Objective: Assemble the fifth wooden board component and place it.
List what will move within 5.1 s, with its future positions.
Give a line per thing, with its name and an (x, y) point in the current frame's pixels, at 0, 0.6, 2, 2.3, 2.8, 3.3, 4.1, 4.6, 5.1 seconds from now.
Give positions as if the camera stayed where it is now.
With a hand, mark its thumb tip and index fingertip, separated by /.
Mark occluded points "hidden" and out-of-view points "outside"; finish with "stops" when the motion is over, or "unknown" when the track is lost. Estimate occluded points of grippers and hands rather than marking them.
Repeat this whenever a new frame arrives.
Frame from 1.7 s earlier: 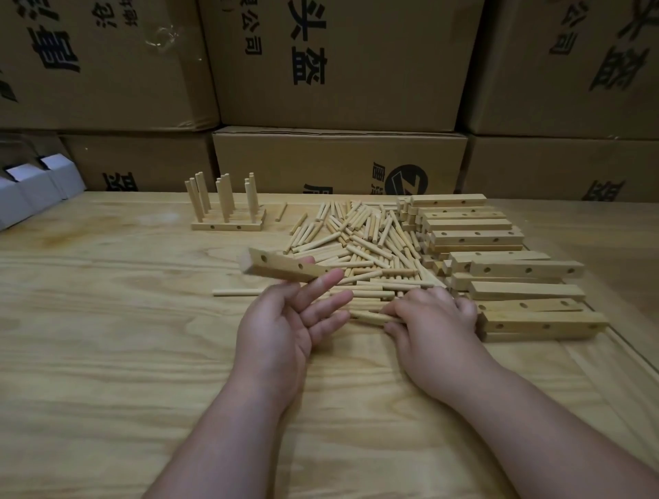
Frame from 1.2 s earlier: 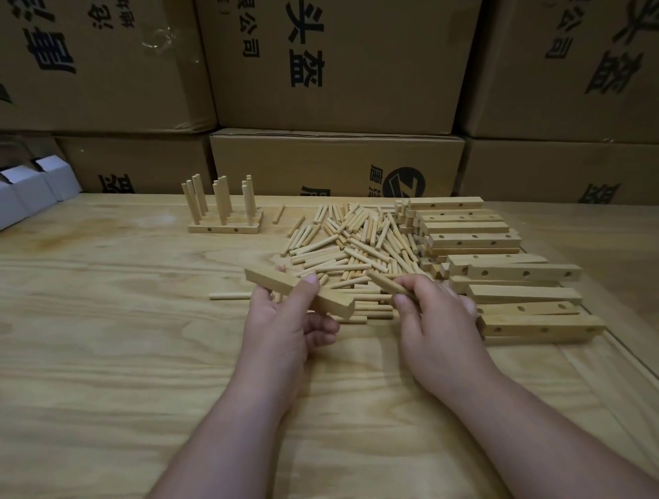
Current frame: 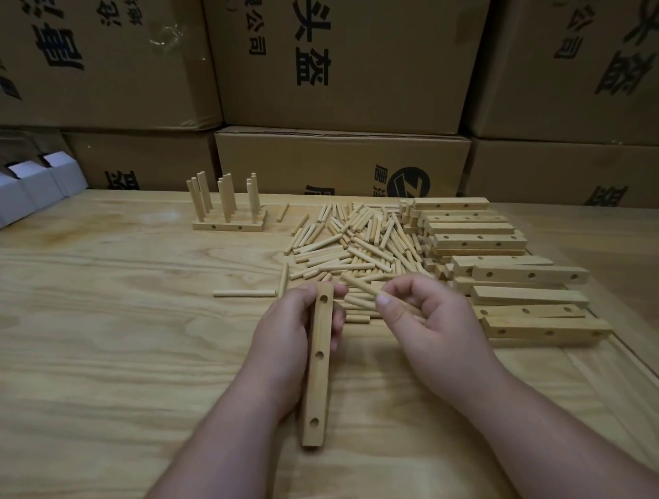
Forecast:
pale wooden bar with holes: (319, 363) (317, 361) (318, 367) (335, 321) (304, 316) stops
wooden dowel: (377, 293) (370, 302) (363, 307) (376, 280) (341, 251) (352, 258) (349, 257) stops
wooden dowel: hidden hidden hidden (421, 293) (357, 296) (351, 312) stops
left hand: (319, 286)/(352, 295) (345, 287)/(353, 274) (339, 289)/(357, 289) (343, 285)/(358, 316) (297, 276)/(320, 293) (303, 276)/(329, 296) (298, 277)/(326, 300) (299, 275)/(325, 297) (296, 275)/(321, 295)
right hand: (375, 299)/(376, 304) (374, 301)/(372, 315) (371, 302)/(372, 323) (385, 280)/(384, 285) (363, 299)/(357, 290) (355, 312)/(347, 303) (353, 310)/(346, 303) (352, 311)/(345, 304) (352, 312)/(347, 310)

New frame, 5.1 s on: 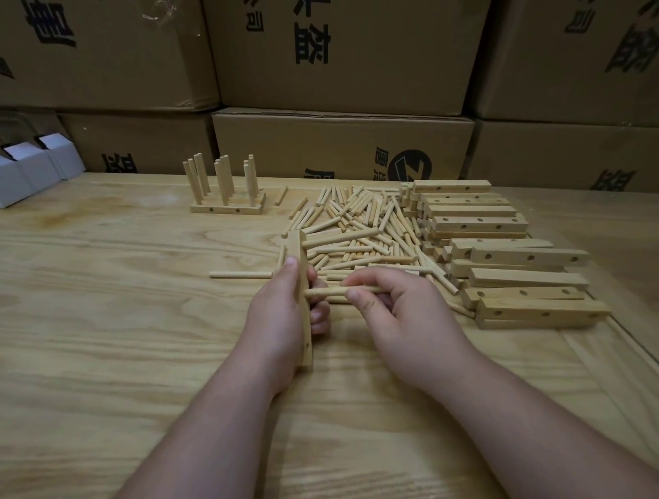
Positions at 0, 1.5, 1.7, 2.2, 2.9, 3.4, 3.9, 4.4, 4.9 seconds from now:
pale wooden bar with holes: (301, 298) (290, 278) (290, 277) (273, 266) (280, 266) (277, 265) (274, 263) (277, 263) (283, 263)
wooden dowel: (342, 238) (315, 214) (314, 215) (288, 197) (301, 198) (298, 200) (301, 205) (310, 208) (319, 209)
wooden dowel: (343, 291) (327, 258) (327, 258) (305, 243) (320, 243) (315, 248) (316, 253) (320, 256) (327, 259)
wooden dowel: hidden (345, 311) (346, 312) (400, 279) (335, 291) (330, 298) (327, 303) stops
left hand: (292, 255)/(316, 275) (283, 252)/(304, 262) (283, 251)/(303, 264) (259, 244)/(291, 237) (267, 243)/(297, 236) (261, 243)/(292, 237) (261, 244)/(288, 239) (266, 245)/(298, 241) (269, 243)/(300, 240)
right hand: (347, 291)/(341, 289) (354, 312)/(357, 301) (351, 315)/(351, 300) (382, 277)/(374, 274) (374, 279)/(362, 273) (365, 285)/(353, 283) (354, 294)/(342, 289) (356, 294)/(340, 288) (361, 298)/(346, 292)

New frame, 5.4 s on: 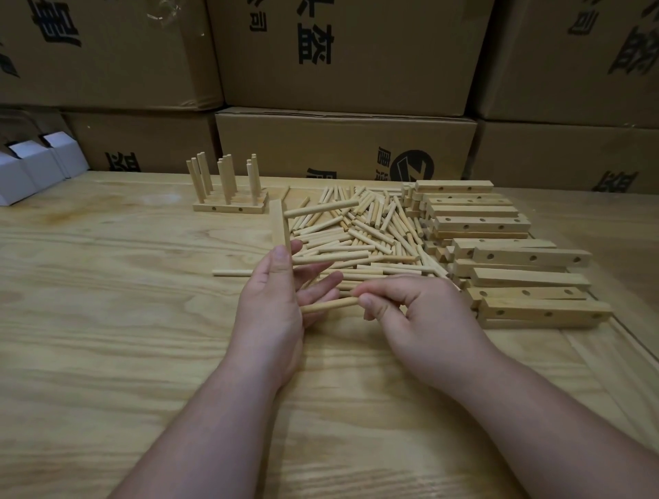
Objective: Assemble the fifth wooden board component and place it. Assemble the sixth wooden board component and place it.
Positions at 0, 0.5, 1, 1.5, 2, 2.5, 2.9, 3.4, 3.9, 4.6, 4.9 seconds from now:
pale wooden bar with holes: (284, 260) (283, 260) (290, 263) (291, 261) (311, 278) (304, 283) (248, 209) (218, 219) (218, 210) (226, 212) (226, 212)
wooden dowel: (321, 208) (320, 205) (332, 212) (325, 206) (341, 222) (281, 236) (209, 164) (189, 191) (190, 184) stops
wooden dowel: (331, 257) (331, 254) (337, 262) (336, 256) (350, 240) (335, 239) (250, 169) (214, 194) (216, 186) stops
wooden dowel: (335, 305) (335, 302) (337, 310) (340, 305) (357, 264) (385, 241) (301, 175) (249, 198) (250, 188) stops
left hand: (276, 243)/(301, 241) (278, 240)/(300, 240) (283, 243)/(308, 243) (280, 243)/(309, 240) (315, 260)/(304, 237) (314, 265)/(332, 272) (259, 252)/(293, 255) (253, 251)/(287, 257) (252, 257)/(285, 260) (262, 257)/(282, 261) (285, 255)/(297, 260)
right hand: (363, 296)/(349, 293) (362, 297)/(345, 285) (363, 310)/(351, 304) (365, 296)/(351, 291) (439, 223)/(414, 227) (366, 294)/(366, 273) (301, 213)/(303, 212) (251, 222)/(258, 219) (260, 210)/(260, 215) (267, 196)/(270, 209) (367, 275)/(371, 288)

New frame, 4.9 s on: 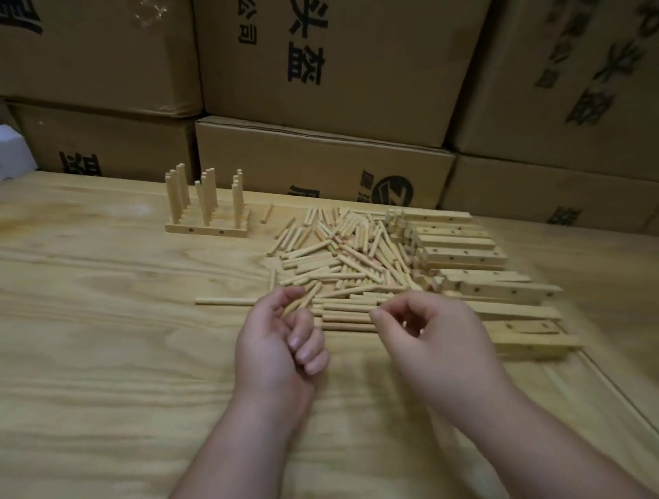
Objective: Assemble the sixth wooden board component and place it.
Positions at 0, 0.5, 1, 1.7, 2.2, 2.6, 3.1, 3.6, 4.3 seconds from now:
golden wooden bar with holes: (530, 343) (507, 341) (487, 324) (366, 317) (332, 312) (311, 322) (306, 322) (307, 322) (325, 324)
wooden dowel: hidden hidden hidden hidden hidden hidden (359, 337) (364, 342) (377, 339)
left hand: (289, 291)/(299, 296) (306, 292)/(320, 298) (361, 313)/(354, 297) (341, 293)/(348, 279) (327, 283)/(333, 283) (304, 275)/(306, 278) (303, 285)/(314, 282) (307, 285)/(316, 282) (317, 295)/(317, 274)
right hand: (372, 314)/(377, 327) (510, 344)/(493, 321) (482, 332)/(466, 310) (410, 343)/(398, 318) (405, 331)/(397, 337) (387, 330)/(374, 308) (371, 349)/(359, 311) (366, 348)/(360, 320) (378, 338)/(378, 329)

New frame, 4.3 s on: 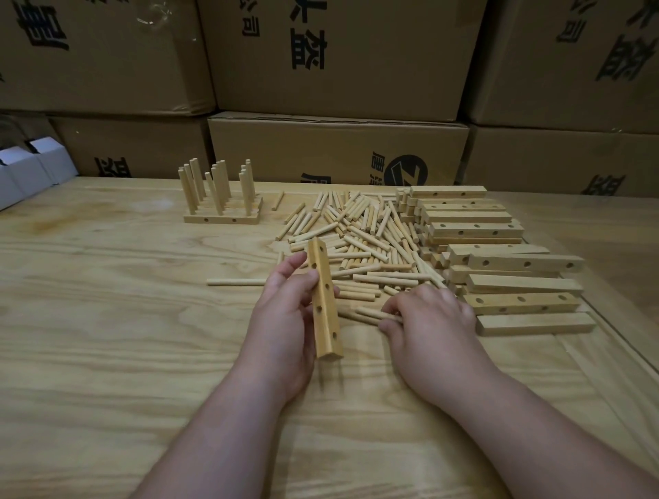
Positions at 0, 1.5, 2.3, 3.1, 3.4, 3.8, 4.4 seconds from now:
golden wooden bar with holes: (324, 299) (327, 328) (323, 318) (320, 311) (323, 310) (326, 308) (302, 300)
wooden dowel: (378, 314) (371, 276) (354, 250) (345, 244) (362, 250) (377, 257) (299, 229)
wooden dowel: (359, 318) (412, 287) (451, 268) (366, 306) (369, 309) (374, 311) (312, 271)
wooden dowel: hidden (372, 338) (372, 338) (372, 338) (372, 338) (372, 338) (348, 332)
left hand: (313, 271)/(313, 251) (330, 269)/(344, 284) (308, 262)/(344, 275) (304, 268)/(335, 266) (311, 268)/(338, 269) (328, 267)/(341, 263) (282, 263)/(316, 259)
right hand: (378, 313)/(379, 304) (398, 286)/(380, 271) (424, 268)/(420, 236) (370, 314)/(359, 300) (368, 315)/(358, 305) (372, 313)/(363, 308) (356, 330)/(357, 319)

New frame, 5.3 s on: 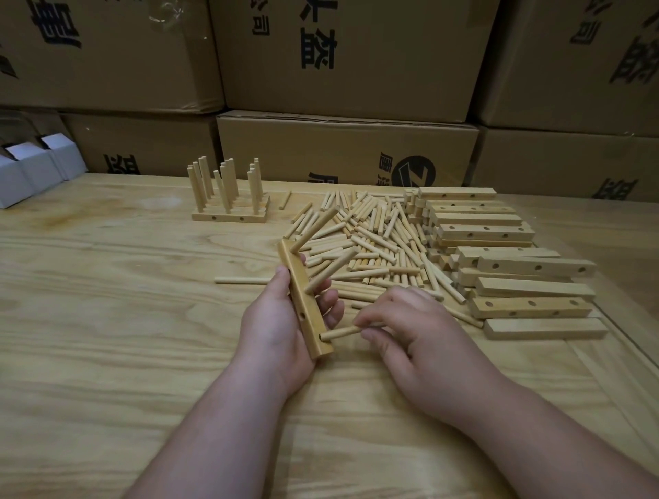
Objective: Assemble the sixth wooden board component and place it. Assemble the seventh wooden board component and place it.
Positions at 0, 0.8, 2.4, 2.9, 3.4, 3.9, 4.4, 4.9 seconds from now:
golden wooden bar with holes: (306, 298) (305, 298) hidden hidden (223, 221) stops
wooden dowel: (314, 229) (309, 228) hidden hidden (189, 194) stops
wooden dowel: (331, 271) (332, 268) hidden hidden (220, 196) stops
wooden dowel: (348, 330) (357, 318) hidden hidden (252, 197) stops
right hand: (365, 330)/(354, 325) (359, 330)/(373, 301) unknown

